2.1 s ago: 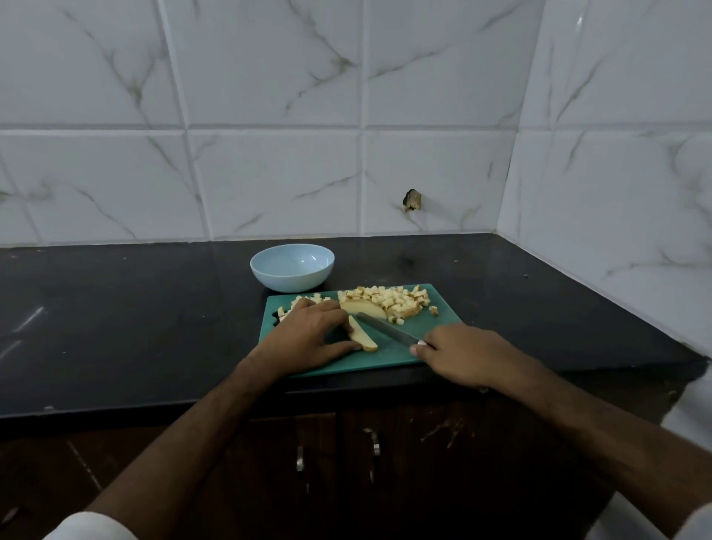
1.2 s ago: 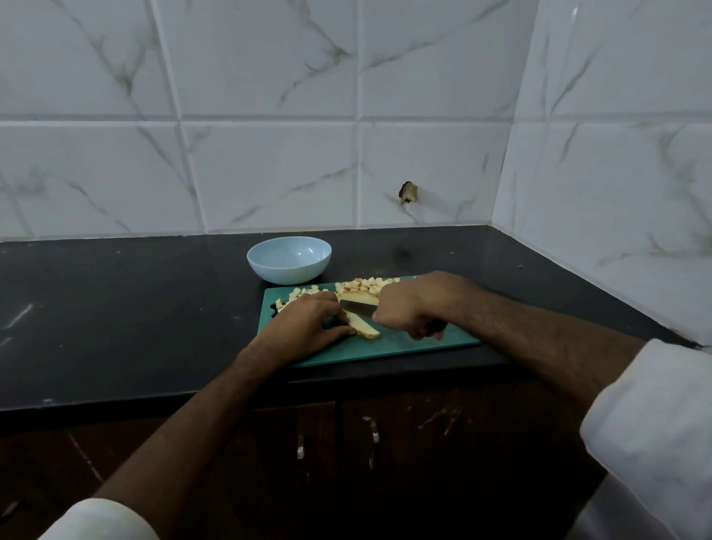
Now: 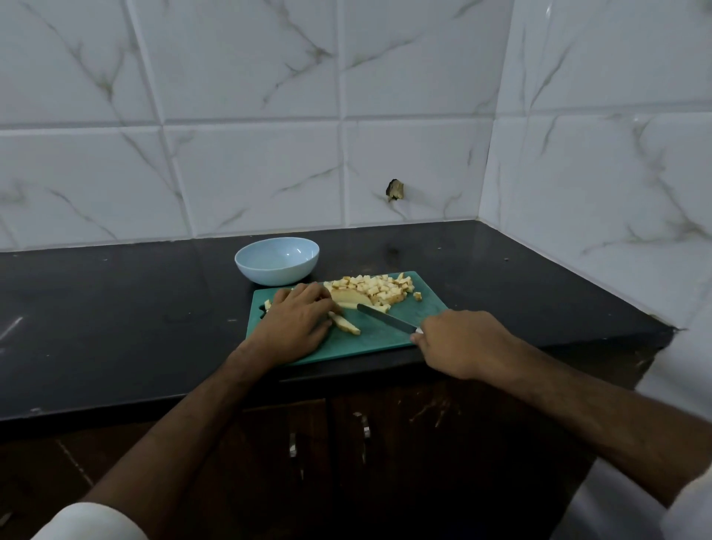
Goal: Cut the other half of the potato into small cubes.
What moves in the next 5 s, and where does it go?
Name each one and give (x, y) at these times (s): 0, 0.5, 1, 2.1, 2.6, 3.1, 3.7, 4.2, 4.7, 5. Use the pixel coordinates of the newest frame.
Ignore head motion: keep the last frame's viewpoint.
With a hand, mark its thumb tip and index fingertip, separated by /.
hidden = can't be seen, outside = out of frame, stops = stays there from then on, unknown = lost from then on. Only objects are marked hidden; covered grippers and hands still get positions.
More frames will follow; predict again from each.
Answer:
kitchen knife: (405, 326) (401, 322) (394, 337) (387, 331) (382, 340) (376, 343) (371, 336) (372, 329) (364, 342) (363, 341)
potato slice: (343, 323) (340, 318) (335, 318) (332, 323) (331, 324) (329, 326) (330, 327) (329, 326) stops
left hand: (332, 320)/(339, 311) (332, 323)/(339, 310) (334, 324)/(338, 309) (325, 334)/(327, 325) (324, 333)/(326, 325) (326, 334)/(324, 328) (326, 336)/(322, 333) stops
right hand: (408, 331)/(429, 345) (402, 321)/(426, 338) (394, 341)/(415, 361) (390, 333)/(411, 351) (385, 345)/(407, 357) (376, 350)/(399, 370) (369, 347)/(390, 368) (371, 332)/(392, 352) (364, 346)/(383, 357) (362, 347)/(382, 367)

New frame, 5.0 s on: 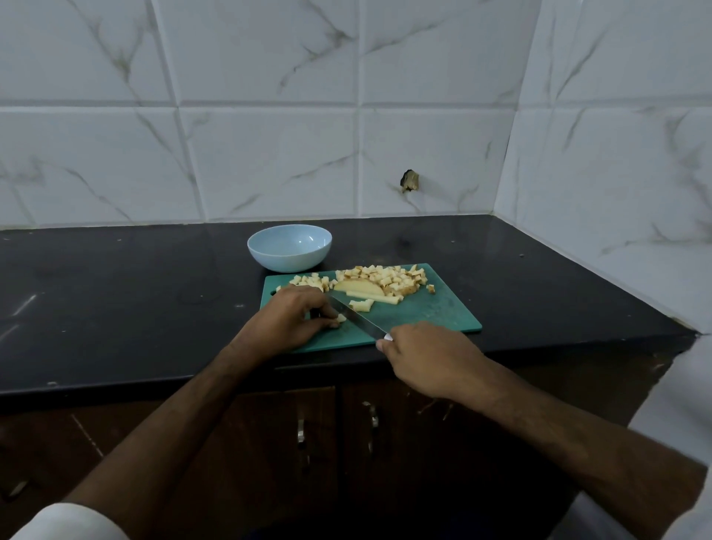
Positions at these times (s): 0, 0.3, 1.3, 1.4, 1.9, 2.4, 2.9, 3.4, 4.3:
kitchen knife: (376, 331) (375, 336) (384, 321) (394, 307) (409, 252) (404, 250) (403, 250) (405, 249) (398, 259)
potato strip: (374, 297) (374, 297) (374, 297) (374, 297) (374, 297) (374, 297) (374, 297) (377, 299) (359, 306)
left hand: (337, 326)/(334, 324) (339, 325)/(330, 324) (331, 318)/(342, 297) (329, 315)/(338, 283) (387, 325)/(387, 304) (335, 296)/(334, 290) (329, 279)/(343, 272) (356, 300)/(352, 296) (341, 310)/(345, 301)
right hand: (375, 337)/(394, 358) (374, 341)/(391, 352) (392, 323)/(410, 325) (401, 310)/(417, 309) (409, 264)/(416, 287) (405, 262)/(408, 286) (405, 263)/(408, 286) (406, 262)/(410, 285) (400, 269)/(407, 292)

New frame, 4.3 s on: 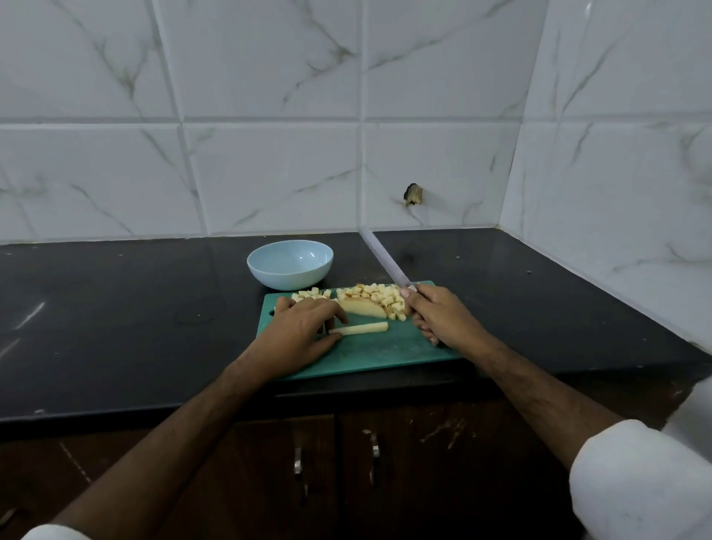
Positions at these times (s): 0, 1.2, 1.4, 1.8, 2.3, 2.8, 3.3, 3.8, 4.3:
kitchen knife: (400, 279) (421, 351) (422, 350) (413, 356) (411, 354) (407, 352) (404, 342) (398, 346) (392, 360)
left hand: (341, 333)/(345, 324) (340, 349)/(351, 337) (340, 350)/(350, 338) (340, 349)/(350, 338) (341, 349)/(345, 343) stops
right hand: (402, 290)/(409, 315) (422, 357)/(444, 381) (424, 352)/(446, 374) (416, 359)/(437, 382) (412, 359)/(434, 382) (407, 351)/(429, 376) (403, 346)/(425, 370) (397, 357)/(419, 382) (392, 367)/(415, 392)

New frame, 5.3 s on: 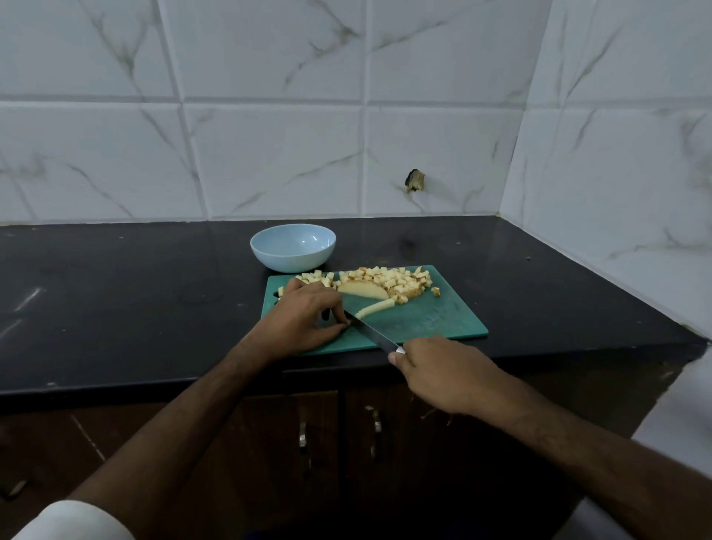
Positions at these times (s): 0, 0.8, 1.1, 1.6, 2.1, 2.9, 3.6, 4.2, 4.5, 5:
kitchen knife: (388, 345) (466, 244) (459, 249) (457, 248) (448, 271) (471, 284) (422, 263) (402, 296) (405, 315) (384, 299)
potato strip: (372, 308) (389, 302) (409, 299) (433, 297) (430, 295) (430, 295) hidden hidden hidden hidden
potato slice: (364, 289) (364, 289) (364, 289) (364, 289) (367, 289) (373, 288) (377, 289) (363, 307) stops
left hand: (346, 326)/(342, 322) (377, 316)/(389, 293) (404, 309)/(410, 289) (428, 297)/(432, 291) (387, 266)/(395, 254) (357, 285)/(371, 272) (364, 293)/(366, 283) (340, 311)/(341, 301) (356, 315)/(349, 300) (359, 314)/(347, 304)
right hand: (386, 351)/(407, 376) (465, 257)/(466, 282) (462, 260)/(460, 284) (460, 260)/(462, 286) (453, 282)/(468, 298) (474, 292)/(492, 303) (420, 273)/(425, 297) (408, 299)/(423, 320) (405, 314)/(427, 336) (388, 299)/(416, 319)

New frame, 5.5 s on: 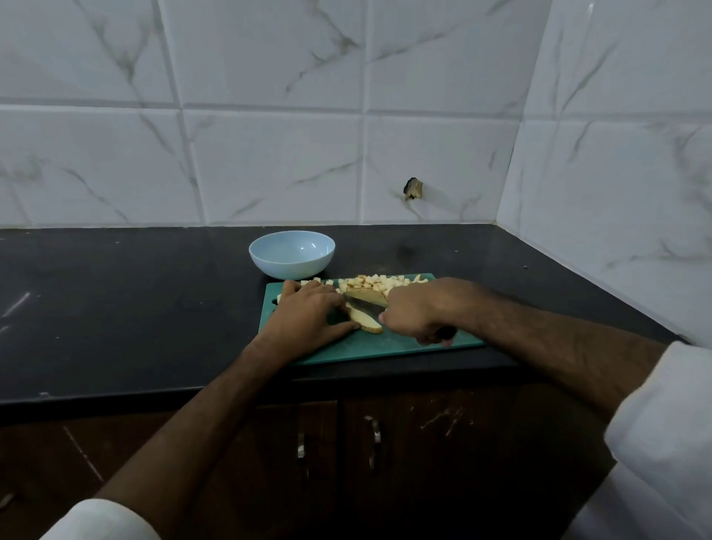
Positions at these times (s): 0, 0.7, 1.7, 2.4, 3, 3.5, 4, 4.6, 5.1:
kitchen knife: (376, 312) (422, 344) (415, 342) (404, 341) (401, 339) (397, 347) (398, 341) (397, 343) (400, 347)
potato slice: (363, 320) (358, 320) (357, 319) (354, 320) (352, 321) (352, 323) (355, 320) (350, 323) (348, 324)
right hand: (402, 322)/(412, 332) (422, 356)/(446, 371) (414, 349)/(435, 369) (405, 345)/(426, 363) (402, 341)/(424, 360) (397, 353)/(419, 374) (399, 347)/(419, 361) (398, 349)/(419, 360) (399, 353)/(421, 367)

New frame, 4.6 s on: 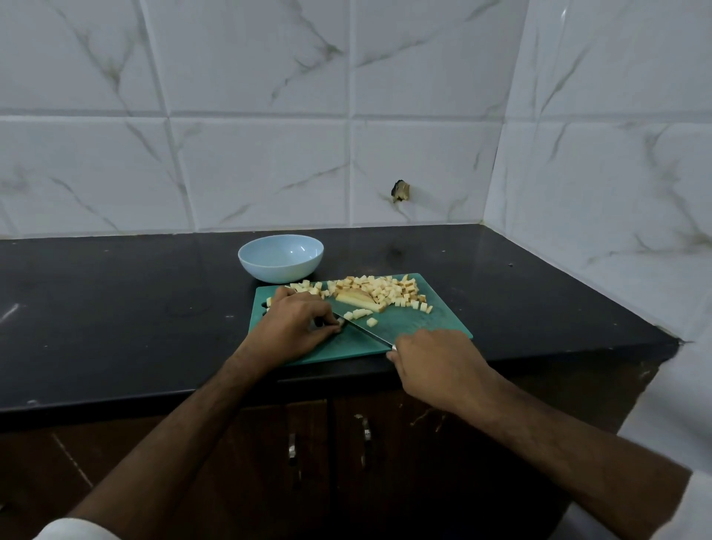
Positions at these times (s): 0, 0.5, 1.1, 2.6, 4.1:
kitchen knife: (383, 341) (386, 345) (381, 349) (451, 260) (450, 261)
left hand: (340, 328)/(332, 327) (338, 329)/(333, 327) (336, 326)/(330, 319) (415, 311)/(417, 296) (380, 322)/(389, 314)
right hand: (384, 346)/(405, 357) (385, 350)/(407, 364) (378, 356)/(400, 370) (452, 273)/(453, 299) (451, 274)/(452, 300)

